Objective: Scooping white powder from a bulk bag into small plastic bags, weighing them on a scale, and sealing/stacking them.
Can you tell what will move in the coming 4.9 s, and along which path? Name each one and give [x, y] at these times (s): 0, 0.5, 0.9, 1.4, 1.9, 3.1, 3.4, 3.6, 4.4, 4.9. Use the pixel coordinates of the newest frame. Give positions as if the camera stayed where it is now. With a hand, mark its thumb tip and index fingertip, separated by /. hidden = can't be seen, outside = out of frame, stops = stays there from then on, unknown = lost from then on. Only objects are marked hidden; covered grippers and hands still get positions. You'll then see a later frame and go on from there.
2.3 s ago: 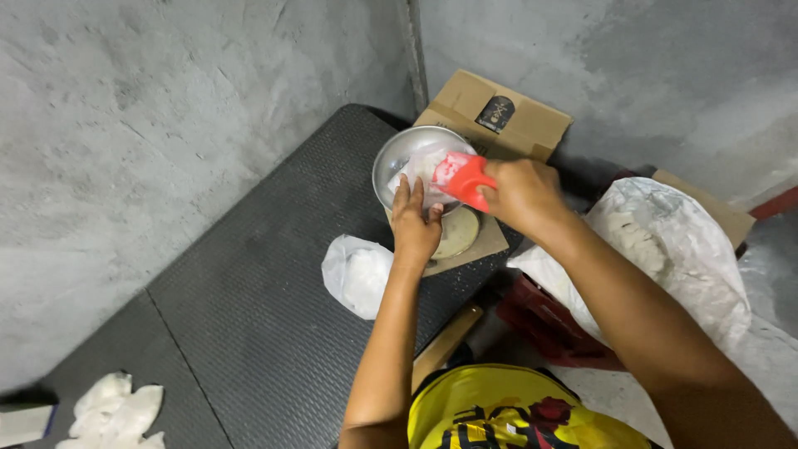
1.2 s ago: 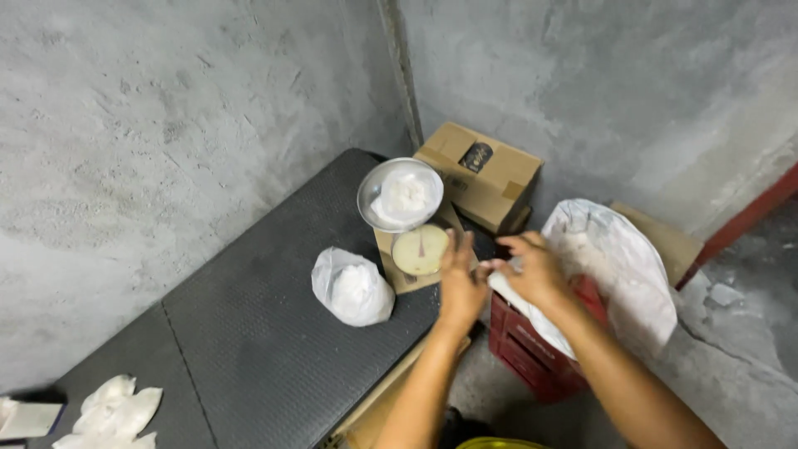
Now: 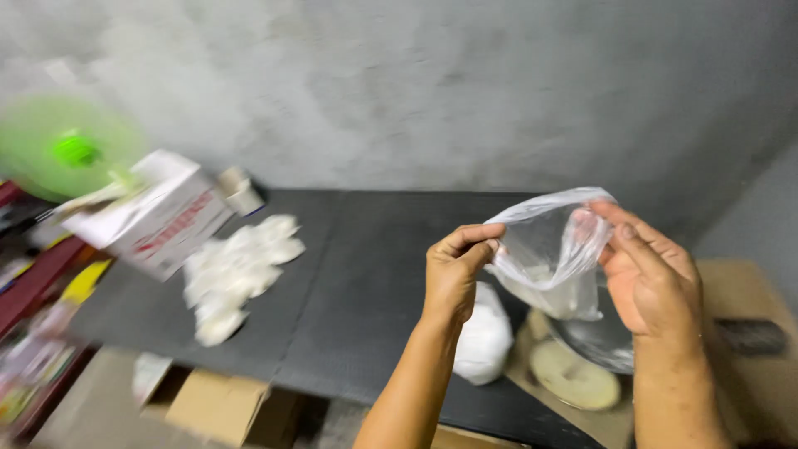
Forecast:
small plastic bag of white powder: [549, 259] [372, 285] [347, 291] [361, 294] [359, 299] [373, 299] [379, 304] [376, 307] [392, 310] [391, 313]
left hand: [493, 242]/[498, 228] [345, 290]/[350, 279] [321, 296]/[325, 282] [335, 293]/[319, 275] [349, 288]/[354, 275] [354, 283]/[358, 274] [358, 299]/[345, 274] [395, 304]/[378, 281] [373, 296]/[371, 297] [374, 302]/[370, 302]
right hand: [623, 225]/[596, 207] [391, 260]/[379, 262] [366, 251]/[363, 242] [360, 282]/[359, 276] [372, 302]/[360, 277] [382, 311]/[380, 277] [383, 288]/[378, 288] [368, 290]/[364, 286] [385, 300]/[379, 284] [392, 309]/[395, 308]

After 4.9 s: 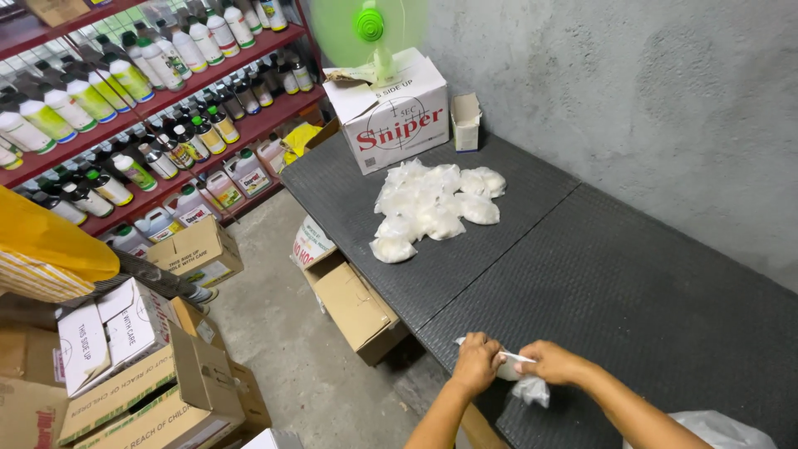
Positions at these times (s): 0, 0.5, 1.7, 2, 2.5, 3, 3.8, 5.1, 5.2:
small plastic bag of white powder: [511, 369] [501, 349] [501, 361] [494, 379] [502, 371] [510, 385] [501, 388] [491, 378] [491, 375]
left hand: [504, 356]/[499, 352] [506, 340]/[500, 334] [497, 351]/[499, 348] [488, 363]/[492, 366] [497, 368]/[505, 370] [502, 373]/[498, 372] [488, 364]/[489, 367] [481, 393]/[483, 353] [484, 386]/[485, 370]
right hand: [518, 370]/[519, 367] [563, 354]/[552, 362] [498, 356]/[498, 367] [509, 367]/[508, 364] [498, 384]/[502, 373] [509, 373]/[507, 377] [498, 369]/[497, 371] [511, 400]/[508, 364] [511, 391]/[507, 365]

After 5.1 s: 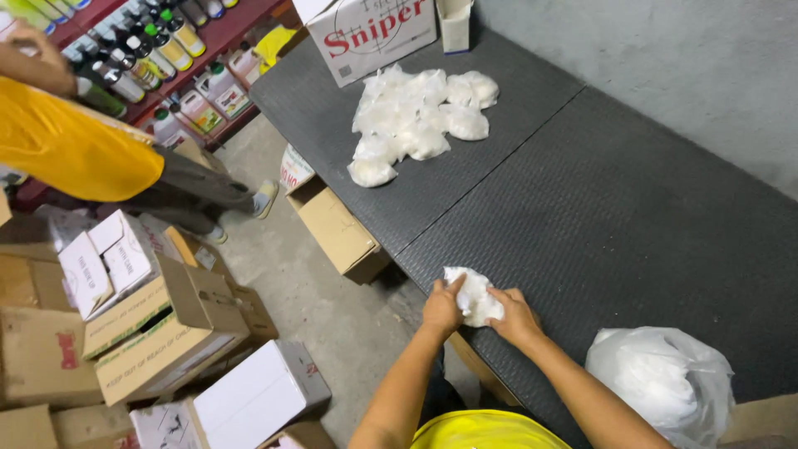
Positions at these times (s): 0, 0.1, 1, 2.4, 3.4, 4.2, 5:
small plastic bag of white powder: [474, 297] [474, 295] [436, 254] [413, 179] stops
left hand: [459, 313]/[464, 275] [462, 306]/[465, 292] [416, 240]/[417, 233] [497, 287]/[496, 254] [588, 385]/[592, 383] outside outside
right hand: [488, 321]/[488, 287] [489, 312]/[487, 288] [446, 248]/[447, 241] [493, 299]/[517, 280] outside/[629, 444] outside outside

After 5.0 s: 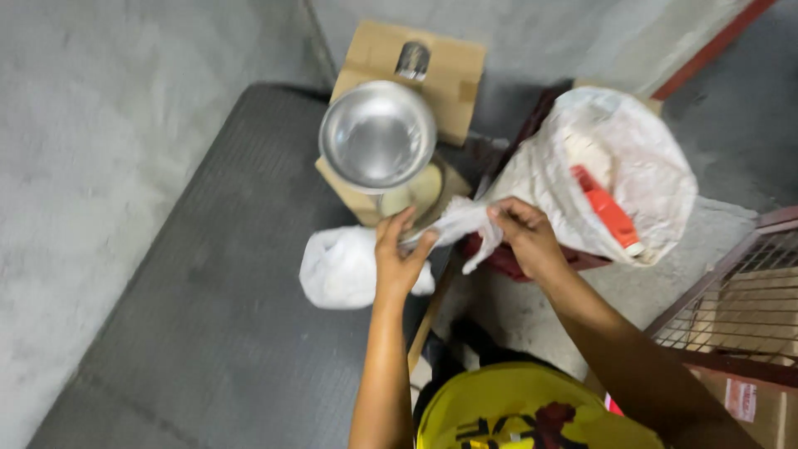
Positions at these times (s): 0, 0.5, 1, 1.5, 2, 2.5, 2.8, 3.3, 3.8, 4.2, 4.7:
thin clear plastic bag: [454, 223] [401, 209] [374, 110] [381, 102] [371, 117] [368, 121] [368, 115] [371, 119] [378, 124] [393, 130] [393, 130]
small crumpled plastic bag: [483, 249] [419, 259] stops
left hand: [434, 232]/[415, 209] [379, 223]/[376, 204] [346, 121]/[349, 117] [347, 118]/[343, 112] [347, 150]/[319, 122] [329, 164]/[322, 129] [335, 167]/[322, 124] [340, 166]/[331, 131] [360, 180]/[351, 138] [385, 170]/[372, 125] [516, 171]/[532, 134]
right hand: [493, 211]/[489, 216] [404, 228]/[410, 205] [400, 78]/[392, 82] [414, 49]/[404, 61] [408, 90]/[391, 75] [418, 110]/[387, 77] [412, 100]/[390, 68] [426, 107]/[388, 86] [433, 116]/[391, 91] [441, 148]/[405, 119] [518, 183]/[516, 140]

